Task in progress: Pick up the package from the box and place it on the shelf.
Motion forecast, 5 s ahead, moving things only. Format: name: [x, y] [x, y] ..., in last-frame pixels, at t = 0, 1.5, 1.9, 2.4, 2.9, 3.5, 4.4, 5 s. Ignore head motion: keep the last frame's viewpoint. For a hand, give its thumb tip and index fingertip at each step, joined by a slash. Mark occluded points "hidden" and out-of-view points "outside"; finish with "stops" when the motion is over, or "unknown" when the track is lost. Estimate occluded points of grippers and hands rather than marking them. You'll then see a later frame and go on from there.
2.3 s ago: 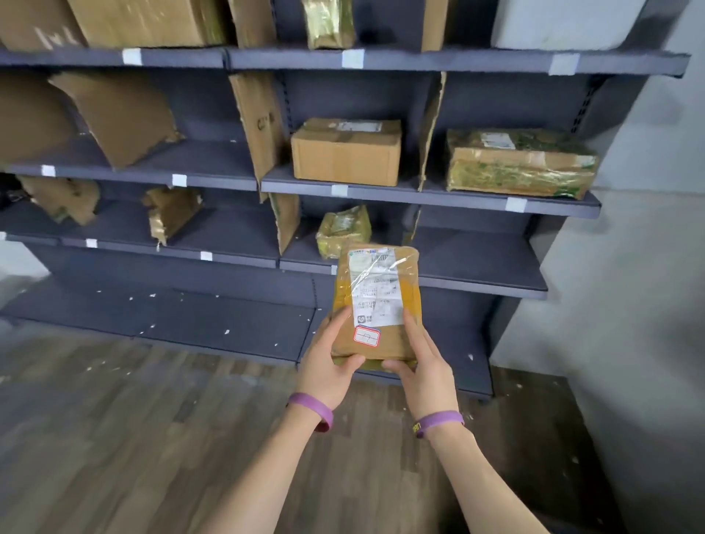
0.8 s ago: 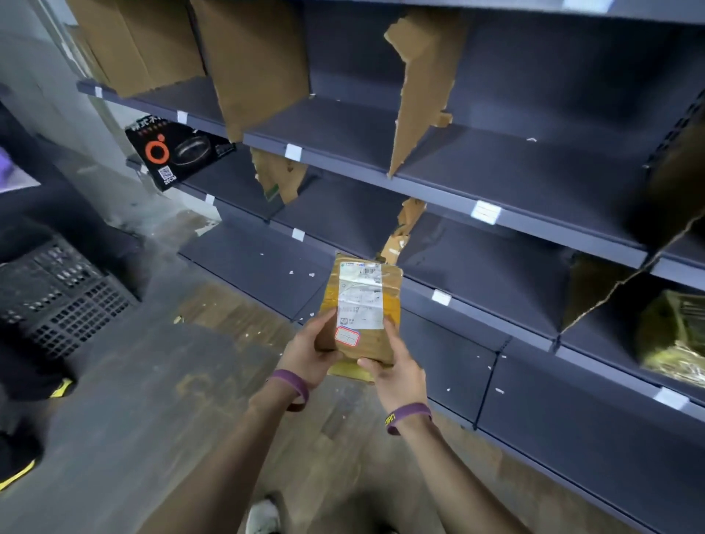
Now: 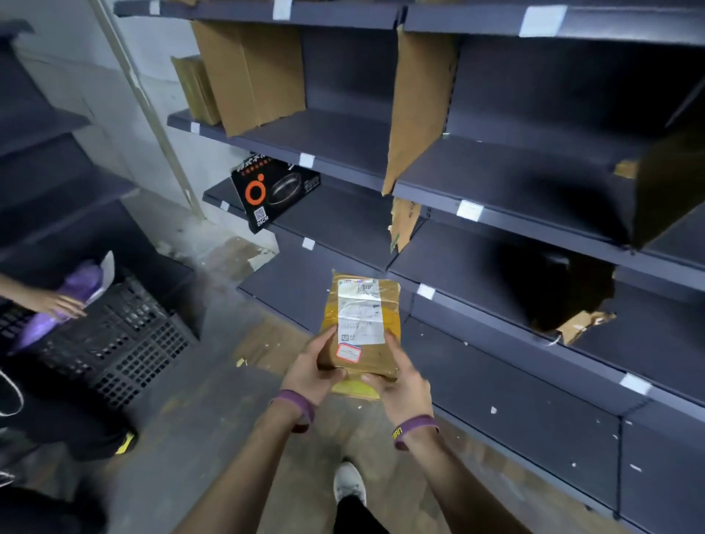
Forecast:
brown box with yellow tape and white label: [361, 330] [302, 194] [303, 194] [305, 197] [308, 195] [311, 197] hidden hidden
left hand: [341, 373]/[337, 326] [300, 225]/[307, 209] [297, 223]/[302, 206] [285, 242]/[299, 226] [291, 233]/[304, 221] [354, 264]/[377, 250] outside unknown
right hand: [361, 374]/[384, 329] [309, 228]/[323, 207] [320, 236]/[335, 217] [314, 256]/[320, 232] [315, 245]/[323, 225] [366, 279]/[395, 271] outside unknown

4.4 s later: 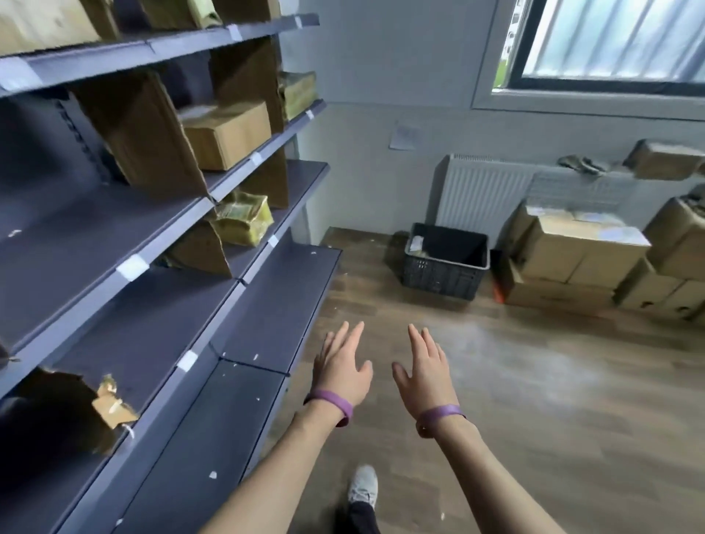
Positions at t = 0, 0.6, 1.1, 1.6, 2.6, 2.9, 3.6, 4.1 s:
long narrow taped box with barcode label: [416, 244] [416, 244] [416, 244] [416, 244] [416, 244] [419, 244] [431, 228] [429, 170]
left hand: [367, 357]/[360, 318] [429, 230]/[428, 210] [449, 173]/[445, 160] [437, 165]/[430, 156] [424, 218]/[424, 213] [417, 240]/[419, 234] [421, 232]/[421, 223] [425, 175]/[421, 164]
right hand: [396, 359]/[412, 321] [451, 235]/[465, 217] [467, 178]/[474, 165] [454, 170]/[460, 162] [432, 224]/[431, 220] [423, 249]/[417, 241] [432, 233]/[429, 220] [433, 171]/[440, 153]

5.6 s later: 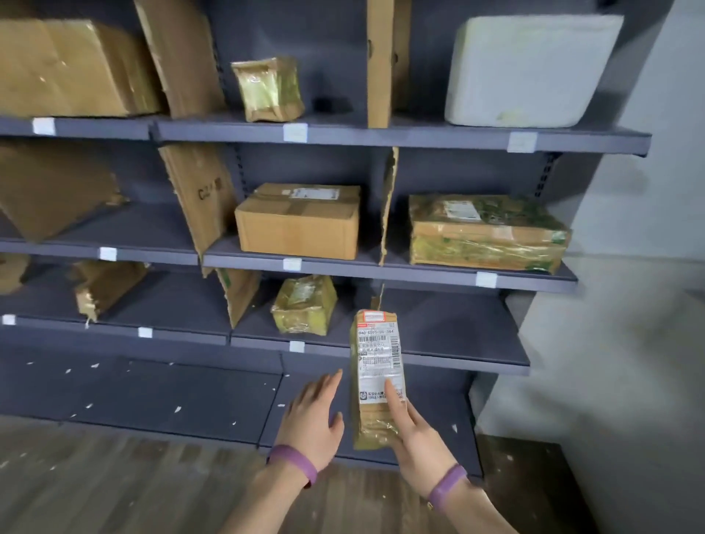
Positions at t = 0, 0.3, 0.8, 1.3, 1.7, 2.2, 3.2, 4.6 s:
long narrow taped box with barcode label: [377, 374] [281, 383] [166, 376] [144, 339] [52, 351] outside outside outside
left hand: [337, 404]/[337, 361] [236, 421]/[239, 378] [135, 431]/[137, 390] [120, 384]/[122, 346] [24, 399]/[29, 363] outside outside outside/[13, 283]
right hand: [391, 430]/[391, 374] [294, 438]/[295, 380] [186, 425]/[180, 366] [159, 380]/[153, 337] [70, 392]/[63, 348] outside outside [9, 307]/[22, 281]

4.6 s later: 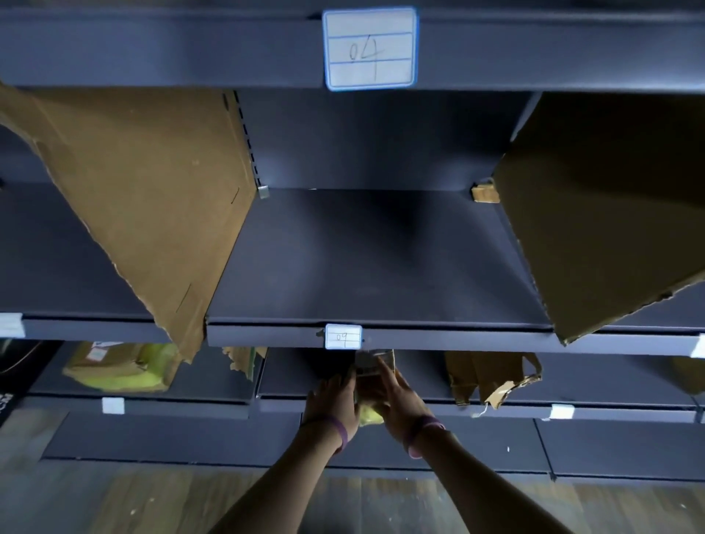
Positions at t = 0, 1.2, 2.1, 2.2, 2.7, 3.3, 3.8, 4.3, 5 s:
long narrow taped box with barcode label: [373, 383] [376, 373] [463, 401] [463, 401] hidden hidden hidden hidden hidden
left hand: [360, 396]/[355, 357] [356, 422]/[364, 376] outside outside outside outside unknown
right hand: [378, 404]/[371, 353] [396, 424]/[384, 378] outside outside outside unknown

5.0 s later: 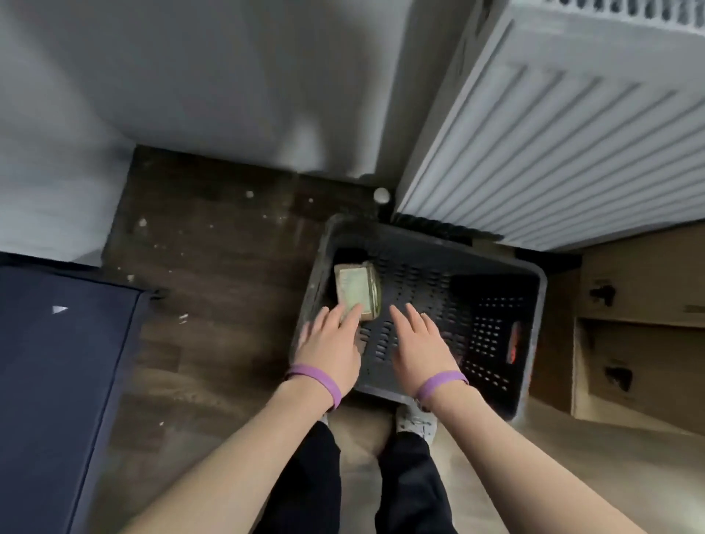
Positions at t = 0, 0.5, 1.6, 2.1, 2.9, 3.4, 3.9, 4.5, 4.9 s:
small taped box with yellowish label: [357, 291] [357, 292] [487, 175] hidden hidden hidden hidden hidden hidden
left hand: [351, 338]/[357, 297] [345, 327]/[342, 294] [397, 378]/[390, 147] unknown
right hand: [396, 344]/[393, 300] [382, 327]/[375, 294] [534, 332]/[584, 185] unknown

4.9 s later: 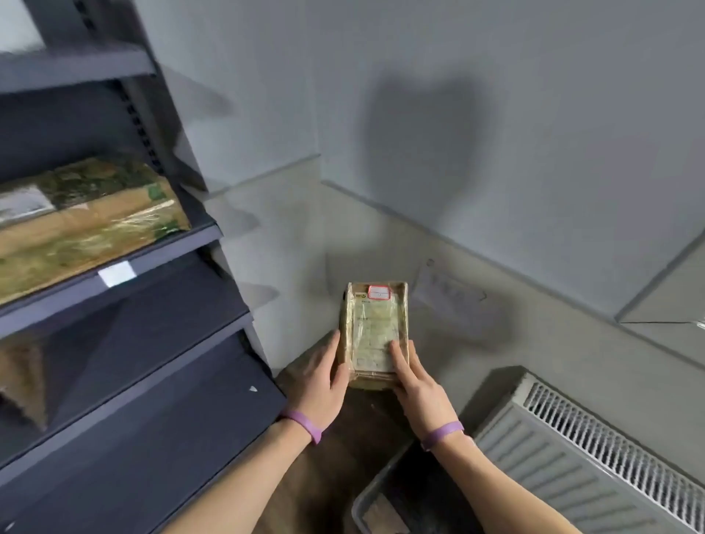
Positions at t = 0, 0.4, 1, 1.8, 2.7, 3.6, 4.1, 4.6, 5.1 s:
small taped box with yellowish label: [376, 333] [271, 397] outside hidden hidden hidden hidden hidden hidden
left hand: [344, 361]/[338, 328] [243, 473]/[214, 428] outside unknown
right hand: [393, 383]/[396, 336] [309, 442]/[291, 398] outside unknown

